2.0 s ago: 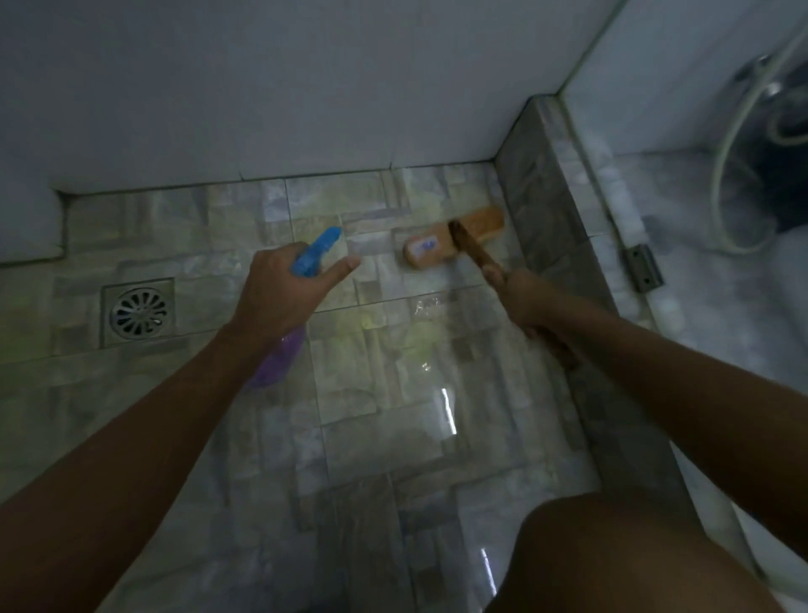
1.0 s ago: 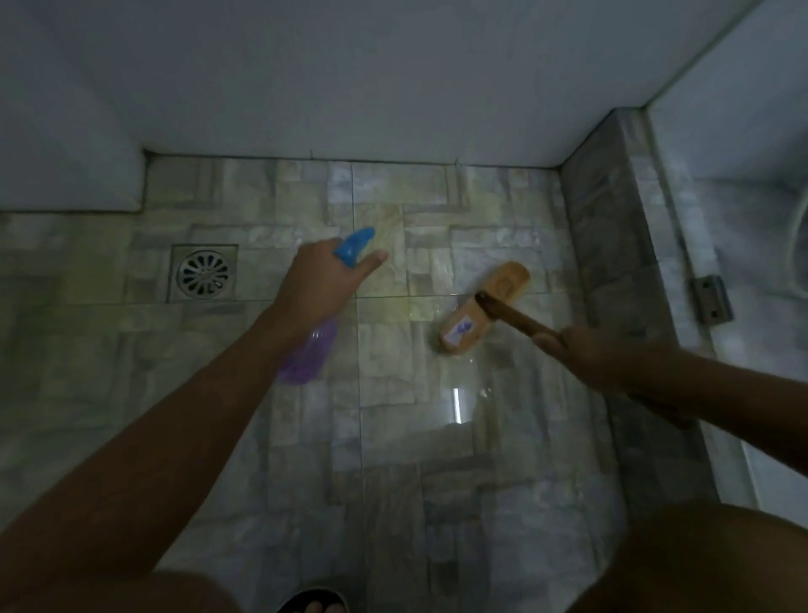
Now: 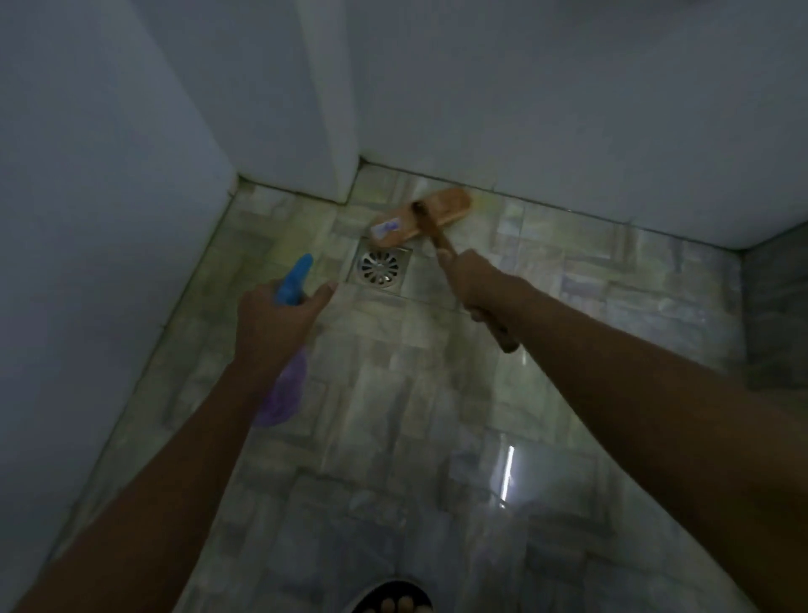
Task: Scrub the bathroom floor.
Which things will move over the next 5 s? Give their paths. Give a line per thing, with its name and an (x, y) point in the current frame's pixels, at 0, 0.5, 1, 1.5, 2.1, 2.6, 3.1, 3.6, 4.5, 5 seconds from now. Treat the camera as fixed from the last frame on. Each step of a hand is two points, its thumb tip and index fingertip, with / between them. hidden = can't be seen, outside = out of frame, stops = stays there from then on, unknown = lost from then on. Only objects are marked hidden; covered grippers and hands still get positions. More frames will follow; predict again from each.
wooden scrub brush: (425, 220) (315, 238) (278, 261) (264, 279) (211, 420) (184, 503) (177, 487) (305, 413) (232, 252) (259, 235)
purple spray bottle with blue nozzle: (287, 372) (132, 464) (40, 548) outside outside outside outside (123, 600) (92, 576) (109, 568)
left hand: (332, 281)/(300, 316) (149, 346)/(133, 381) (22, 425)/(23, 469) outside outside outside (11, 600)/outside (139, 472)/(134, 470) (88, 457)/(77, 490) (106, 448)/(96, 471)
right hand: (437, 248)/(449, 272) (336, 262)/(358, 281) (312, 277)/(349, 294) (299, 298)/(341, 316) (262, 426)/(309, 431) (242, 500)/(290, 490) (238, 490)/(281, 491) (357, 436)/(396, 444) (258, 284)/(289, 298) (277, 261)/(310, 277)

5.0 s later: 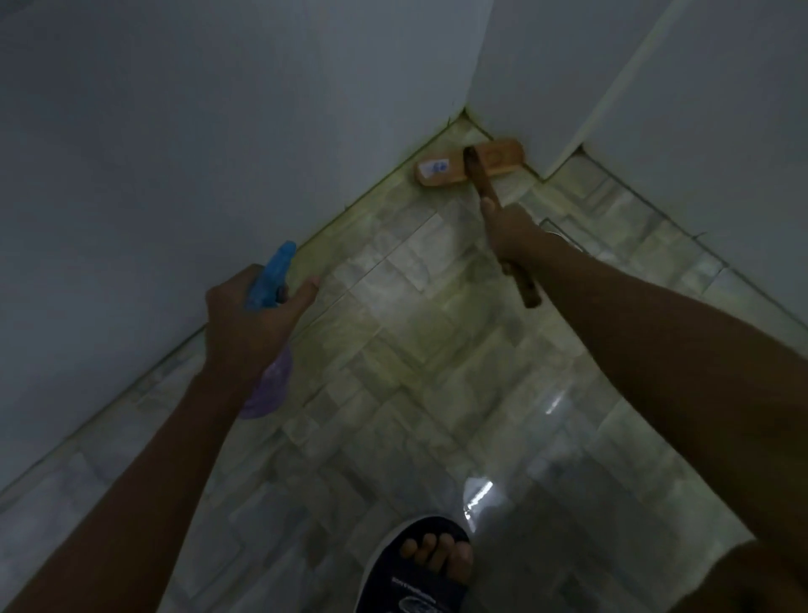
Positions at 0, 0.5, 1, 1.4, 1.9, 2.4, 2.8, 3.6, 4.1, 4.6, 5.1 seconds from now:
wooden scrub brush: (476, 168) (562, 241) (671, 279) (533, 335) (547, 298) (600, 207) (508, 214) (413, 188) (660, 254) (778, 368) outside
purple spray bottle with blue nozzle: (271, 372) (373, 337) (415, 336) (395, 355) (413, 350) (400, 332) (339, 335) (286, 359) (436, 327) (569, 361) (555, 364)
left hand: (310, 277)/(292, 291) (445, 262)/(402, 274) (498, 271)/(451, 279) (475, 287)/(438, 301) (492, 282)/(447, 290) (471, 261)/(429, 271) (394, 252)/(357, 270) (337, 264)/(318, 251) (519, 265)/(495, 270) (688, 334)/(630, 319) (675, 341)/(612, 328)
right hand: (481, 199)/(490, 229) (582, 281)/(588, 316) (684, 320)/(688, 362) (574, 386)/(579, 418) (565, 347)/(573, 382) (600, 248)/(592, 269) (527, 251)/(525, 280) (433, 226)/(442, 251) (658, 293)/(650, 325) (762, 398)/(733, 428) (792, 420)/(754, 447)

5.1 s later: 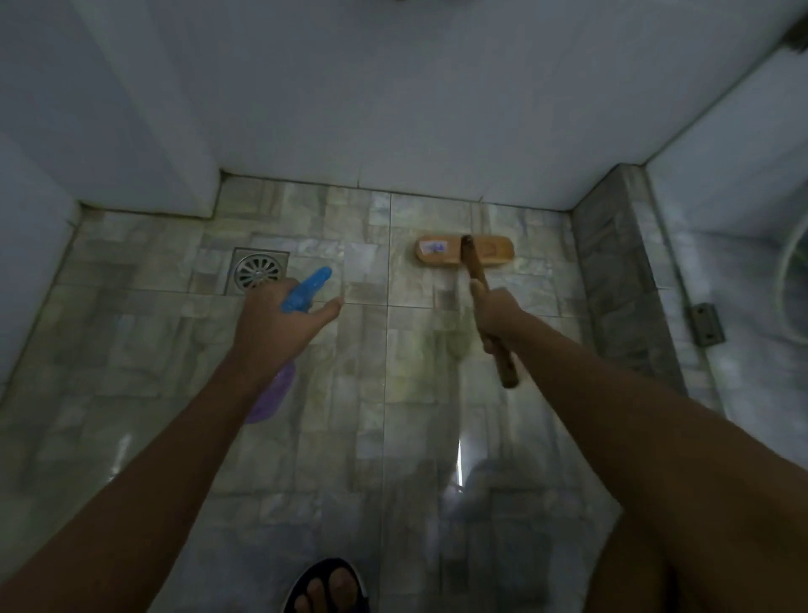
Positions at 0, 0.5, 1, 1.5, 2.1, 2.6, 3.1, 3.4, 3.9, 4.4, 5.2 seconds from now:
wooden scrub brush: (470, 254) (534, 240) (491, 303) (469, 315) (495, 290) (561, 312) (536, 262) (505, 310) (470, 298) (376, 261) (179, 251)
purple spray bottle with blue nozzle: (278, 379) (305, 349) (330, 354) (337, 362) (322, 358) (360, 321) (400, 309) (405, 302) (394, 290) (221, 322) outside
left hand: (340, 296)/(308, 314) (372, 279)/(338, 294) (400, 288)/(365, 303) (413, 299)/(374, 310) (401, 293)/(361, 307) (449, 269)/(422, 272) (480, 260)/(443, 269) (489, 254)/(453, 259) (472, 230)/(441, 241) (277, 232)/(261, 242) outside
right hand: (470, 279)/(474, 309) (534, 260)/(529, 289) (493, 336)/(493, 368) (487, 346)/(494, 374) (494, 315)/(487, 344) (548, 336)/(533, 366) (535, 289)/(529, 312) (530, 344)/(529, 375) (495, 331)/(504, 358) (402, 289)/(425, 316) (206, 267)/(239, 284)

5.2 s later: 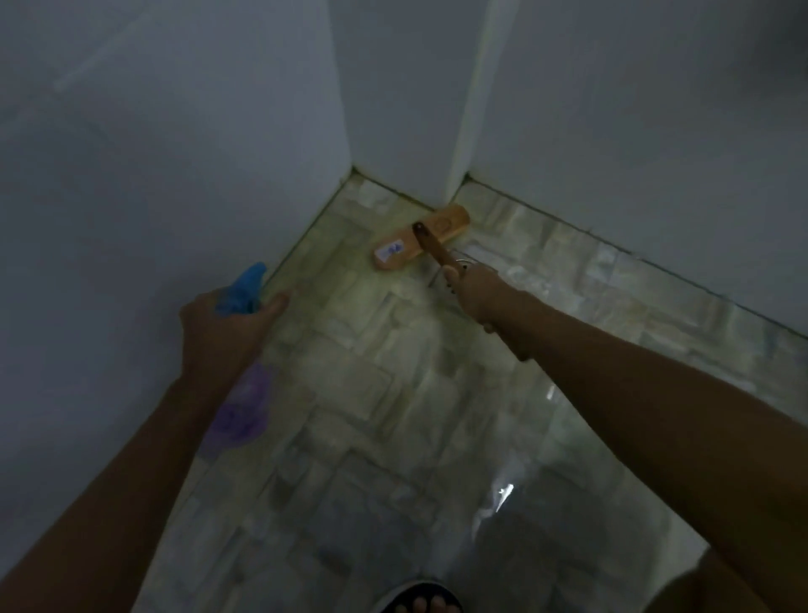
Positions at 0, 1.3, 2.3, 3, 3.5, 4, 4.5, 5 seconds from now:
wooden scrub brush: (427, 239) (268, 306) (384, 337) (572, 341) (708, 355) (778, 357) (766, 423) (766, 416)
purple spray bottle with blue nozzle: (244, 394) (124, 548) (165, 522) (410, 380) (522, 373) (551, 386) (559, 392) (560, 388)
left hand: (283, 286)/(269, 297) (146, 425)/(134, 421) (206, 405)/(189, 430) (487, 324)/(463, 324) (609, 334)/(575, 334) (631, 321)/(601, 328) (657, 339)/(615, 344) (651, 335)/(619, 346)
right hand: (444, 263)/(455, 285) (295, 335)/(323, 353) (425, 368)/(454, 389) (601, 387)/(614, 418) (708, 398)/(680, 428) (741, 411)/(699, 437) (747, 451)/(698, 473) (748, 447)/(704, 466)

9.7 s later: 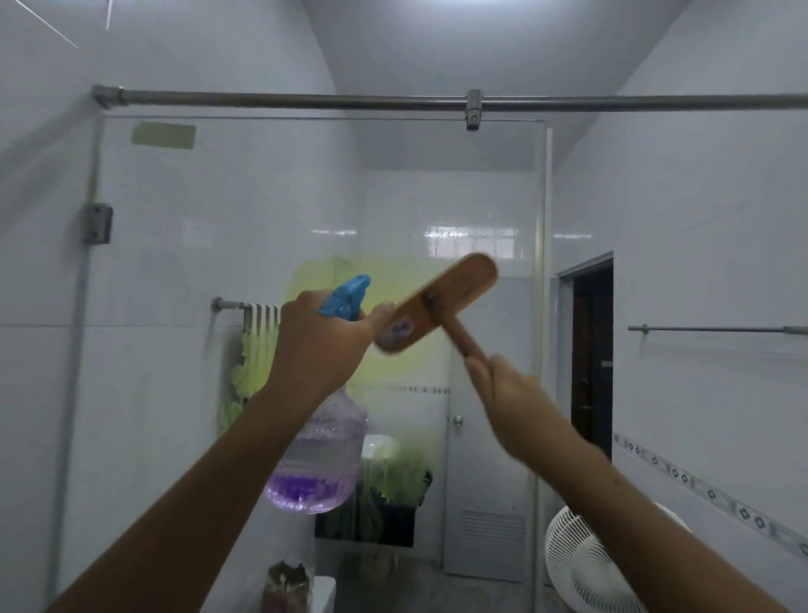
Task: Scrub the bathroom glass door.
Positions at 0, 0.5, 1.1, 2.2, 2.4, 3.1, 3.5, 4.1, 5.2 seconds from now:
wooden scrub brush: (444, 312) (454, 293) (452, 243) (360, 293) (351, 282) (297, 333) (318, 270) (322, 296) (388, 235)
purple spray bottle with blue nozzle: (327, 422) (323, 424) (277, 437) (236, 412) (212, 417) (173, 434) (178, 439) (212, 445) (225, 457)
left hand: (387, 298)/(354, 332) (390, 296)/(359, 330) (357, 326)/(320, 344) (312, 294)/(281, 316) (292, 293)/(257, 318) (276, 307)/(234, 329) (271, 312)/(233, 334) (295, 329)/(260, 345) (311, 337)/(280, 351)
right hand: (465, 361)/(473, 389) (483, 341)/(491, 364) (478, 286)/(486, 310) (403, 318)/(428, 334) (394, 312)/(421, 327) (340, 343)/(369, 356) (359, 293)/(387, 314) (367, 315)/(399, 330) (416, 272)/(437, 302)

